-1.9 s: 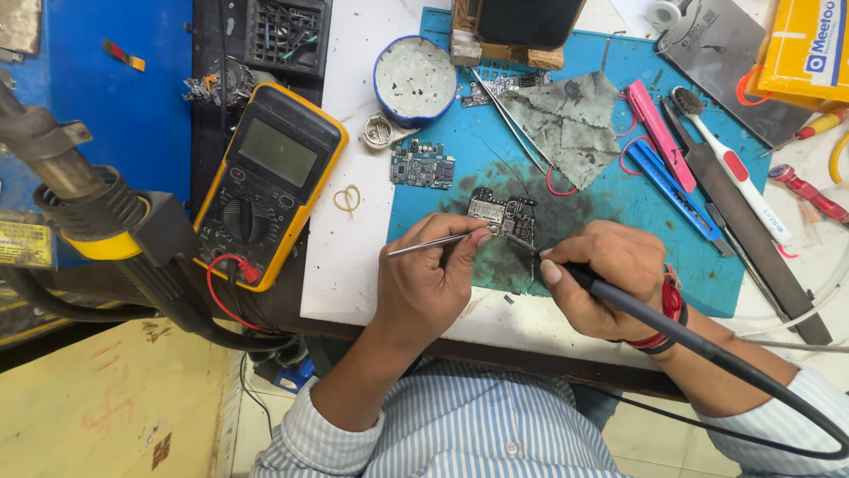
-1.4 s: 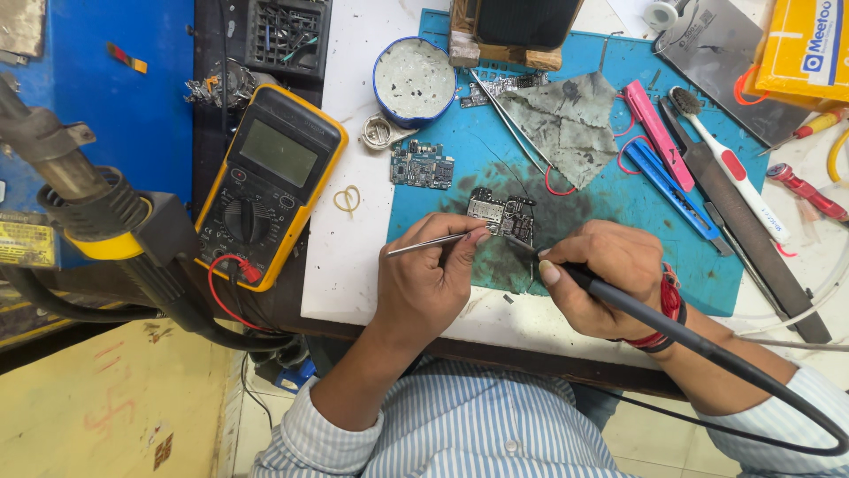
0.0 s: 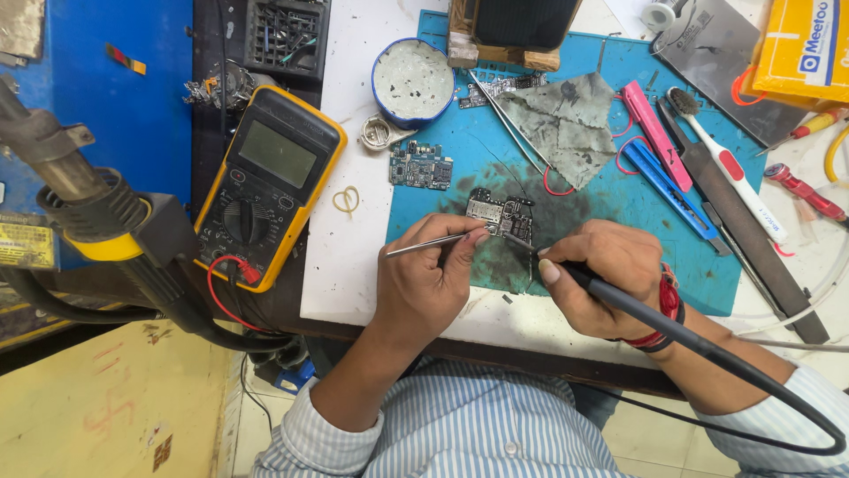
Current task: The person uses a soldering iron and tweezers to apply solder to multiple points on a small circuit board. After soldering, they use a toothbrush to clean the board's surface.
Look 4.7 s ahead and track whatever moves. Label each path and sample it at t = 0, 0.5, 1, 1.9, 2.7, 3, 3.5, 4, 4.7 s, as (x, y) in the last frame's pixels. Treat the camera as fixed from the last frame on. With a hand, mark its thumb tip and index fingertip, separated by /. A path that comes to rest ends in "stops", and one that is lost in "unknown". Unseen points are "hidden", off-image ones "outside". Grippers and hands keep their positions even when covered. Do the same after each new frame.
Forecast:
black soldering iron: (620, 297) (620, 297) (620, 297) (619, 296) (619, 298) (619, 298) (619, 299) (631, 291) (605, 278)
right hand: (547, 261)/(554, 256) (547, 260)/(556, 258) (546, 262)/(556, 258) (547, 261)/(555, 256) (546, 262)/(552, 260) (547, 260)/(553, 257) (547, 261)/(553, 259) (555, 245)/(564, 237) (566, 257)/(599, 204)

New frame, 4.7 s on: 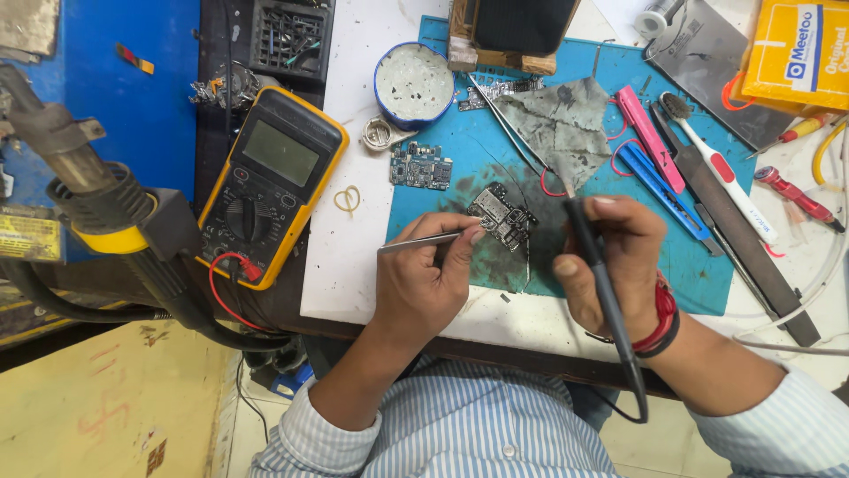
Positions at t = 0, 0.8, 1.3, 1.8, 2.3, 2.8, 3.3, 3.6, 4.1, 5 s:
black soldering iron: (601, 279) (620, 284) stops
right hand: (563, 258)/(595, 205) (543, 256)/(552, 249) (541, 260)/(551, 251) (542, 259)/(550, 252) (540, 260)/(550, 251) (544, 260)/(550, 252) stops

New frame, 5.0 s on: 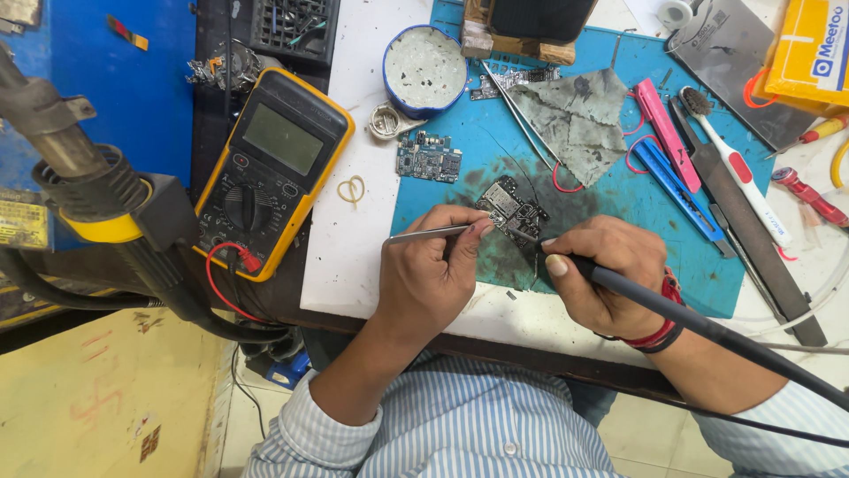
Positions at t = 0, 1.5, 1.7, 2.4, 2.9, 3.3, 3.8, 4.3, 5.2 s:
black soldering iron: (625, 285) (623, 288) (623, 288) (622, 290) (628, 287) (629, 287) (628, 287) (626, 288) (654, 263)
right hand: (553, 251)/(560, 246) (553, 253)/(559, 248) (552, 253)/(558, 248) (550, 255)/(557, 250) (555, 251)/(561, 245) (557, 250)/(563, 244) (556, 251)/(564, 246) (555, 252)/(564, 247) (593, 222)/(597, 213)

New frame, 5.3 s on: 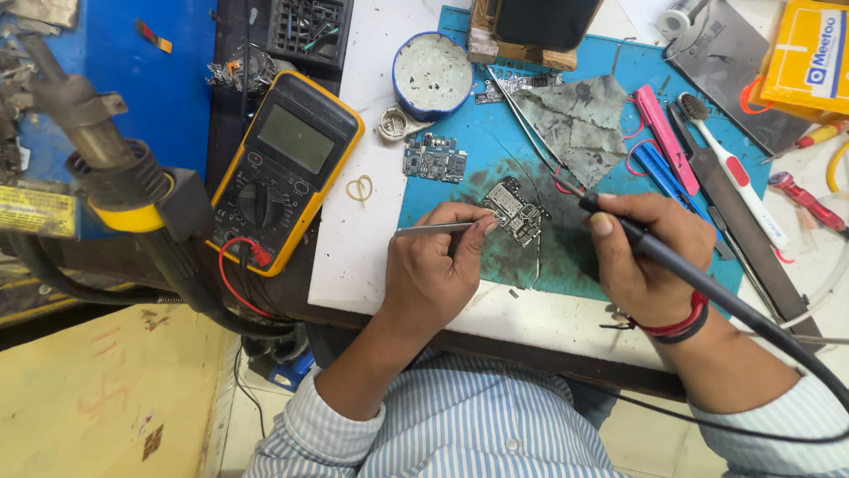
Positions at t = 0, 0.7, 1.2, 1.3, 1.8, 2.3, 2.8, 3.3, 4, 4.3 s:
black soldering iron: (659, 252) (711, 300) (544, 243) (563, 253) (659, 338) (614, 328) (607, 338) (604, 336) stops
steel tweezers: (444, 227) (412, 207) (408, 202) (410, 206) (449, 239) (455, 255) (459, 263) stops
small black circuit board with silver shield: (515, 211) (515, 211) (499, 224) (502, 223) (507, 221) stops
left hand: (489, 219)/(483, 219) (460, 200)/(458, 185) (452, 192)/(453, 184) (457, 198)/(458, 188) (496, 236)/(489, 225) (499, 248)/(494, 235) stops
right hand: (602, 213)/(610, 201) (626, 241)/(624, 241) (522, 221)/(506, 192) (523, 228)/(532, 191) (612, 298)/(620, 285) (570, 289)/(583, 271) (566, 283)/(576, 291) (559, 284)/(570, 289) stops

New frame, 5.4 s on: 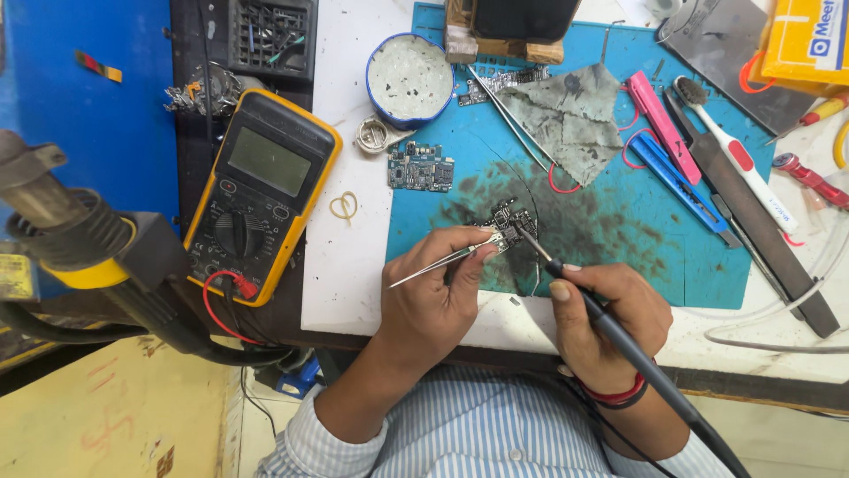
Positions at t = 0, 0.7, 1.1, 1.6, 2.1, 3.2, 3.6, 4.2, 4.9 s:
black soldering iron: (608, 324) (618, 308) (637, 326) (630, 318) (622, 308) (606, 326) stops
steel tweezers: (443, 260) (342, 211) (328, 114) (348, 119) (363, 201) (450, 249) stops
left hand: (491, 248)/(479, 233) (409, 174)/(398, 149) (382, 90)/(374, 83) (395, 96)/(389, 84) (426, 193)/(428, 186) (496, 240)/(489, 235) stops
right hand: (558, 278)/(573, 271) (583, 267)/(590, 248) (598, 287)/(606, 272) (588, 280)/(599, 264) (582, 275)/(601, 256) (555, 284)/(566, 279) (556, 285)/(567, 280) (555, 285)/(568, 281) (549, 287)/(562, 276)

